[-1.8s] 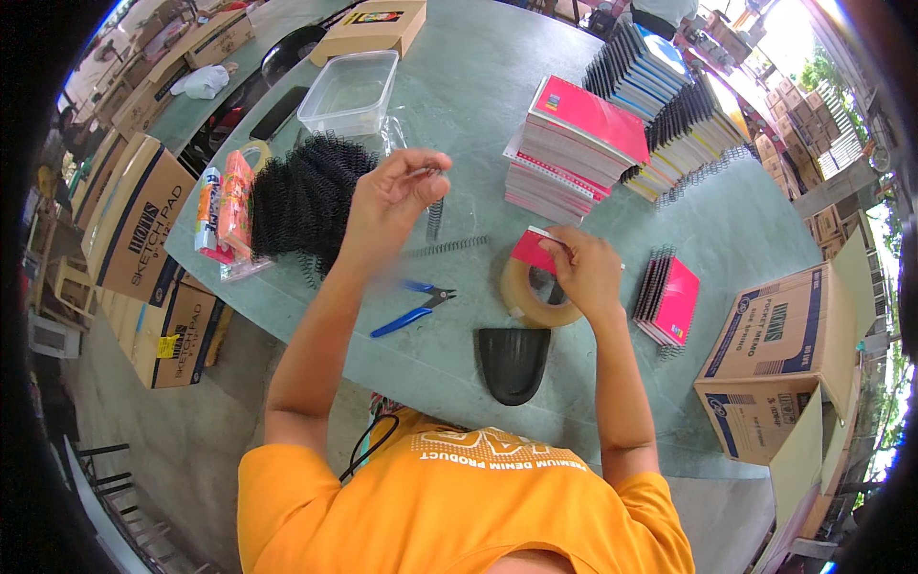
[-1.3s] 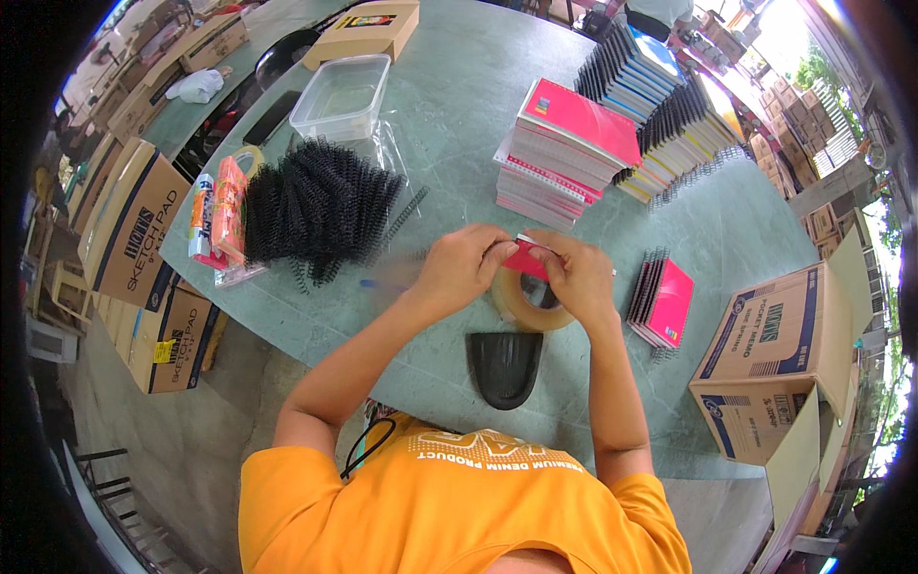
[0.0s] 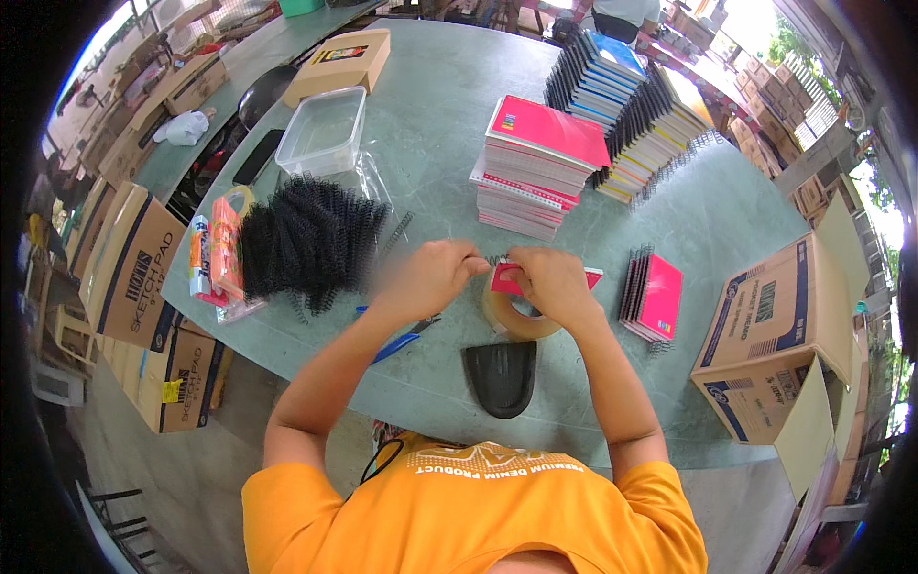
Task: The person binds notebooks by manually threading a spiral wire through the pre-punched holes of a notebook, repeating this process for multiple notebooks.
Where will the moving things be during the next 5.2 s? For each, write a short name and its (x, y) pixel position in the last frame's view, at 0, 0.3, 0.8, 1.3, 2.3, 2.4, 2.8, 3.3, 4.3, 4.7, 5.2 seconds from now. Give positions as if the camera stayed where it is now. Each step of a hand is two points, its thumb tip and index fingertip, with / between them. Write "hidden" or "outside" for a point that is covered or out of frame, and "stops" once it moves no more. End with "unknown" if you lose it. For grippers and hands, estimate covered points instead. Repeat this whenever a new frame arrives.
blue-handled cutting pliers: (406, 333) (406, 333) (406, 333) (421, 322) (463, 276) (463, 275) (466, 271) (413, 306) stops
black rubber pad: (501, 377) (501, 377) (501, 377) (501, 377) (501, 377) (501, 377) (501, 377) (510, 379) (504, 245) (522, 328) (549, 321)
pink pocket notebook: (539, 278) (539, 285) (531, 295) (541, 287) (537, 287) (535, 289) (538, 288) (540, 289) (550, 292) (536, 295) (538, 290)
black spiral binding coil: (492, 260) (491, 263) (491, 260) (460, 265) (456, 246) (458, 235) (457, 241) (460, 246) (522, 274) (482, 275) (503, 273)
left hand: (481, 266)/(472, 257) (482, 264)/(480, 248) (480, 265)/(472, 262) (420, 345)/(437, 303) (450, 299)/(446, 263) (451, 296)/(447, 259) (452, 292)/(438, 269) (505, 374)/(493, 342) (486, 247)/(493, 199) (502, 324)/(526, 301) (526, 317)/(548, 294)
right hand: (513, 274)/(511, 263) (504, 267)/(508, 258) (502, 274)/(505, 263) (517, 277)/(518, 263) (501, 269)/(505, 256) (501, 271)/(506, 256) (500, 273)/(503, 261) (552, 297)/(558, 270) (549, 297)/(550, 278) (535, 307)/(536, 287) (540, 299)/(538, 278)

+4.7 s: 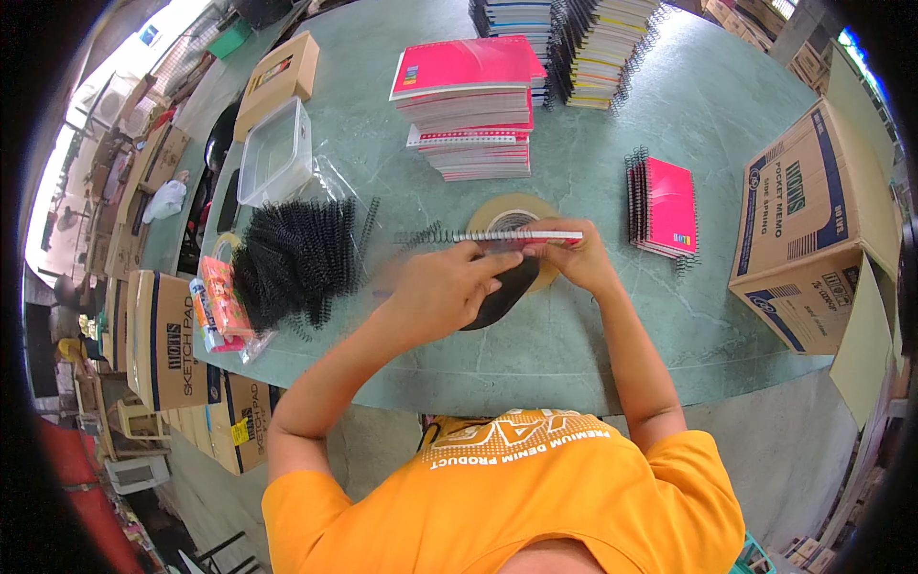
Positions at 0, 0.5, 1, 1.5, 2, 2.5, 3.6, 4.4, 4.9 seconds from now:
black rubber pad: (499, 287) (519, 274) (512, 329) stops
pink pocket notebook: (522, 240) (522, 234) (534, 235) (515, 230) (485, 231) (488, 235) (551, 201) (667, 202) (674, 203)
black spiral binding coil: (456, 237) (475, 228) (505, 224) (473, 221) (476, 220) (477, 226) (566, 199) (641, 197) (650, 198)
left hand: (485, 286)/(504, 253) (506, 271)/(524, 240) (523, 269)/(521, 238) (560, 246)/(565, 221) (567, 250)/(572, 234) (562, 252)/(570, 234) (541, 259)/(539, 220) (522, 332)/(545, 289) outside
right hand: (524, 253)/(520, 231) (527, 243)/(517, 221) (541, 242)/(531, 220) (542, 244)/(535, 240) (549, 248)/(539, 244) (549, 249)/(542, 253) (594, 237)/(585, 222) (689, 198)/(701, 186) (691, 193)/(697, 173)

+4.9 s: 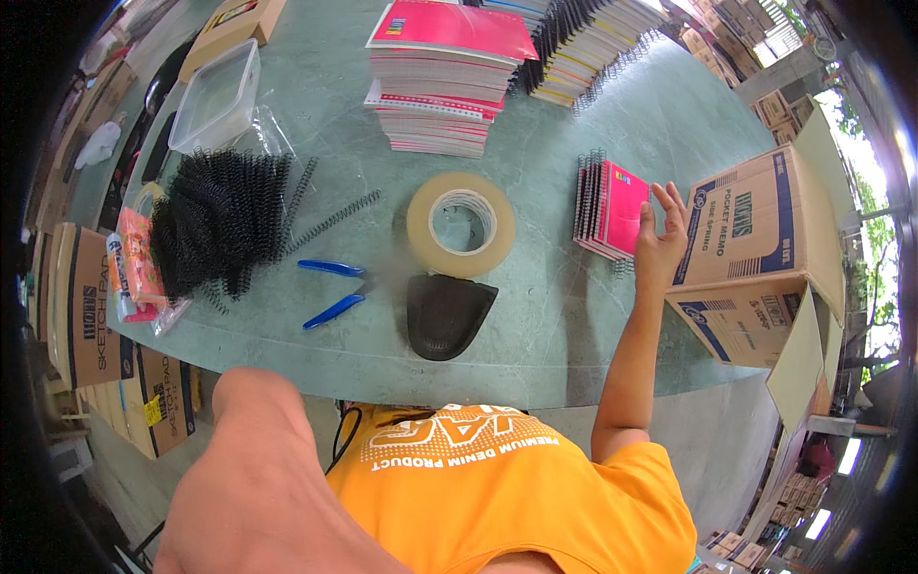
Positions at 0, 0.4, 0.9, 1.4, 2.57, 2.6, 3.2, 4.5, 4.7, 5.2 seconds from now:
black rubber pad: (448, 314) (448, 314) (448, 314) (448, 314) (448, 314) (448, 314) (448, 314) (369, 196) (359, 184) (376, 179)
pink pocket notebook: (452, 32) (463, 33) (493, 141) (469, 206) (468, 200) (468, 199) (468, 202) (466, 205) (465, 193) (459, 182)
black spiral binding coil: (334, 220) (334, 220) (334, 220) (334, 220) (391, 195) (388, 183) (392, 180) hidden hidden hidden
right hand: (644, 204)/(653, 186) (451, 59)/(438, 29) (510, 173)/(518, 144) (470, 220)/(488, 199) (442, 197)/(424, 171) (441, 200)/(423, 173) (437, 206)/(420, 181) (479, 207)/(478, 188) (474, 202)/(468, 180) (464, 183)/(461, 168)

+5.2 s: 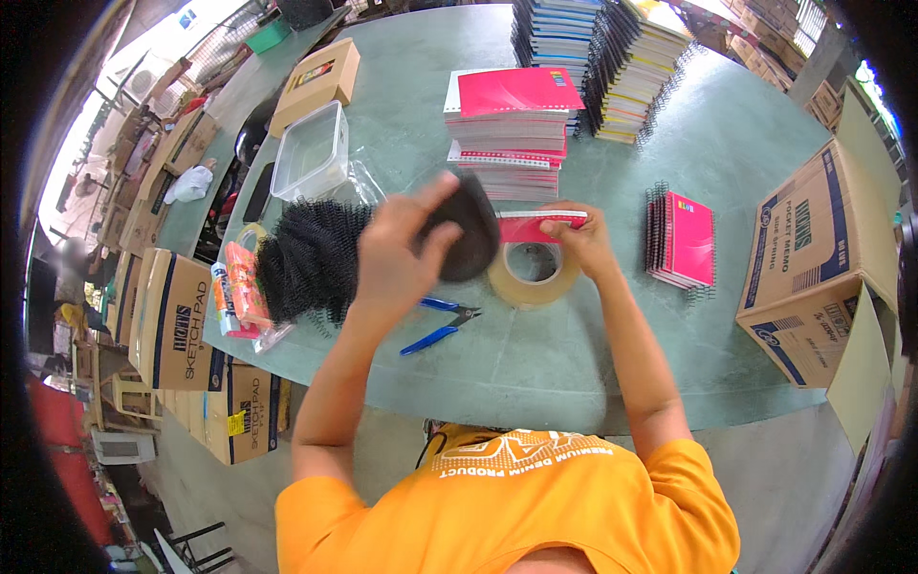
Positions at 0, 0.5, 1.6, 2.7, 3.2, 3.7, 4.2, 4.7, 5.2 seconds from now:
black rubber pad: (458, 227) (498, 248) (534, 221) (520, 336) stops
pink pocket notebook: (535, 225) (550, 236) (572, 238) (509, 235) (714, 205) (685, 232) stops
pink pocket notebook: (516, 90) (516, 90) (516, 90) (516, 90) (516, 90) (516, 90) (517, 90) (510, 119) (534, 245)
black spiral binding coil: hidden hidden hidden (491, 224) (584, 223) (660, 226) (666, 230) stops
left hand: (451, 232)/(448, 177) (472, 242)/(473, 197) (517, 214)/(522, 172) (571, 251)/(580, 239) (518, 243)/(519, 222) (514, 265)/(516, 246) (475, 282)/(474, 266) (464, 165)/(439, 131) (526, 265)/(520, 237)
right hand: (539, 226)/(536, 212) (543, 247)/(537, 231) (546, 249)/(538, 232) (553, 253)/(549, 258) (693, 246)/(705, 214) (657, 268)/(670, 236) (479, 125)/(465, 94) (486, 149)/(469, 136) (543, 256)/(546, 238)

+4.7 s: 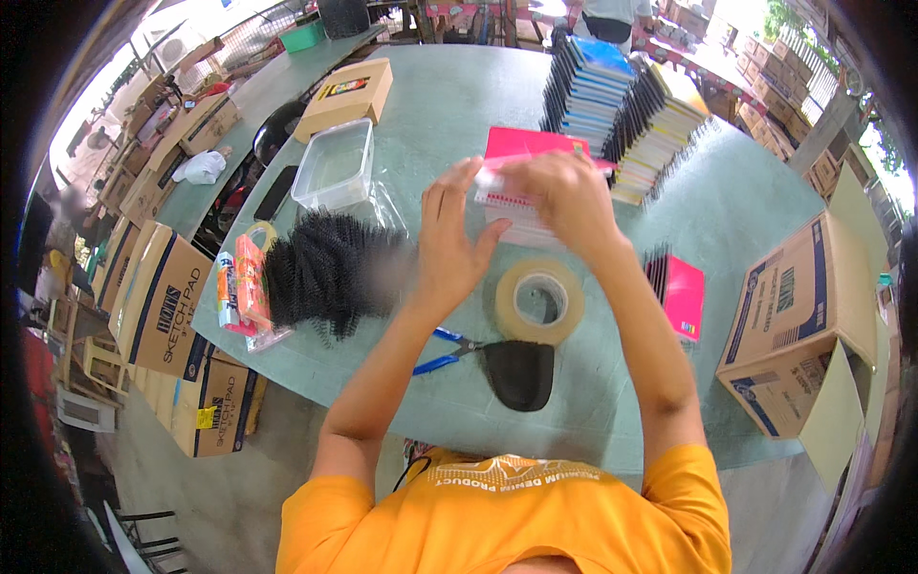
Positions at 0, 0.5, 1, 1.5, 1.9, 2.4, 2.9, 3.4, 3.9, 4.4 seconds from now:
pink pocket notebook: (542, 172) (540, 290) (539, 299) (536, 288) (533, 290) (531, 283) (540, 286) stops
black spiral binding coil: (413, 264) (413, 264) (413, 264) (407, 265) (402, 265) (392, 242) (447, 295) (487, 287) (487, 273) (485, 276)
left hand: (499, 209)/(484, 173) (533, 308)/(530, 282) (532, 310)/(527, 292) (532, 309)/(535, 285) (429, 303)/(423, 293) (414, 254)/(401, 231) (444, 273)/(457, 262) (479, 289)/(486, 286) (495, 269)/(488, 258) (495, 284)/(485, 268)
right hand: (519, 196)/(505, 182) (548, 302)/(553, 285) (537, 310)/(546, 282) (532, 298)/(534, 278) (534, 293)/(541, 282) (526, 284)/(533, 274) (532, 288)/(532, 277) (526, 286)/(520, 273) (527, 287)/(514, 275) (517, 281)/(513, 269)

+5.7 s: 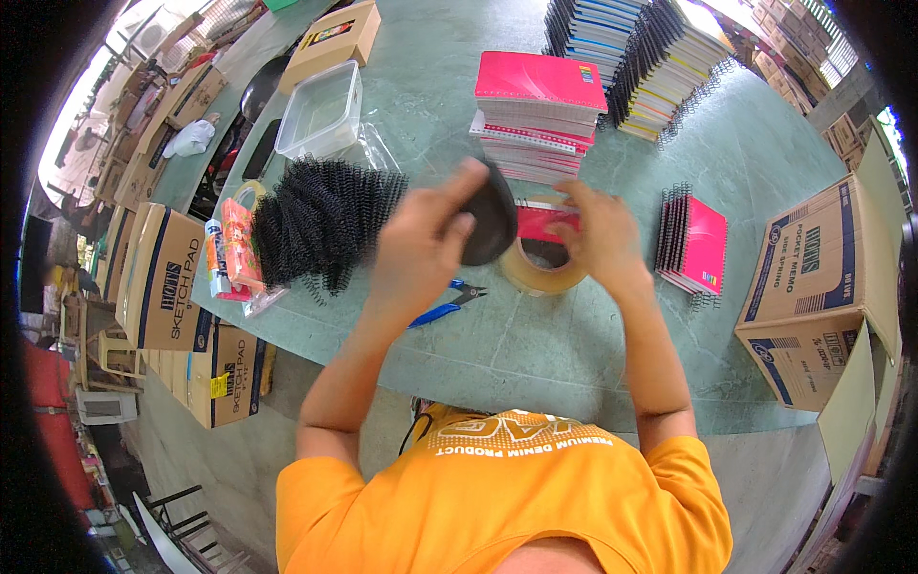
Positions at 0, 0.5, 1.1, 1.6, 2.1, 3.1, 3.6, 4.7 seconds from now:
black rubber pad: (478, 212) (480, 191) (522, 255) (544, 249) (553, 269) (547, 339) stops
pink pocket notebook: (549, 222) (560, 220) (560, 221) (564, 223) (544, 225) (555, 229) (519, 227) (691, 251)
black spiral binding coil: hidden hidden (484, 202) (492, 203) (518, 212) (510, 206) (510, 216) (667, 239)
left hand: (479, 243)/(490, 197) (465, 196)/(470, 140) (502, 244)/(530, 206) (529, 240)/(558, 209) (540, 258)/(571, 232) (582, 247)/(596, 225) (592, 255)/(600, 244) (572, 280)/(573, 247)
right hand: (553, 221)/(560, 205) (565, 232)/(561, 207) (563, 232)/(558, 213) (559, 237)/(552, 215) (562, 238)/(549, 215) (567, 246)/(558, 243) (569, 252)/(559, 255) (712, 260)/(720, 247)

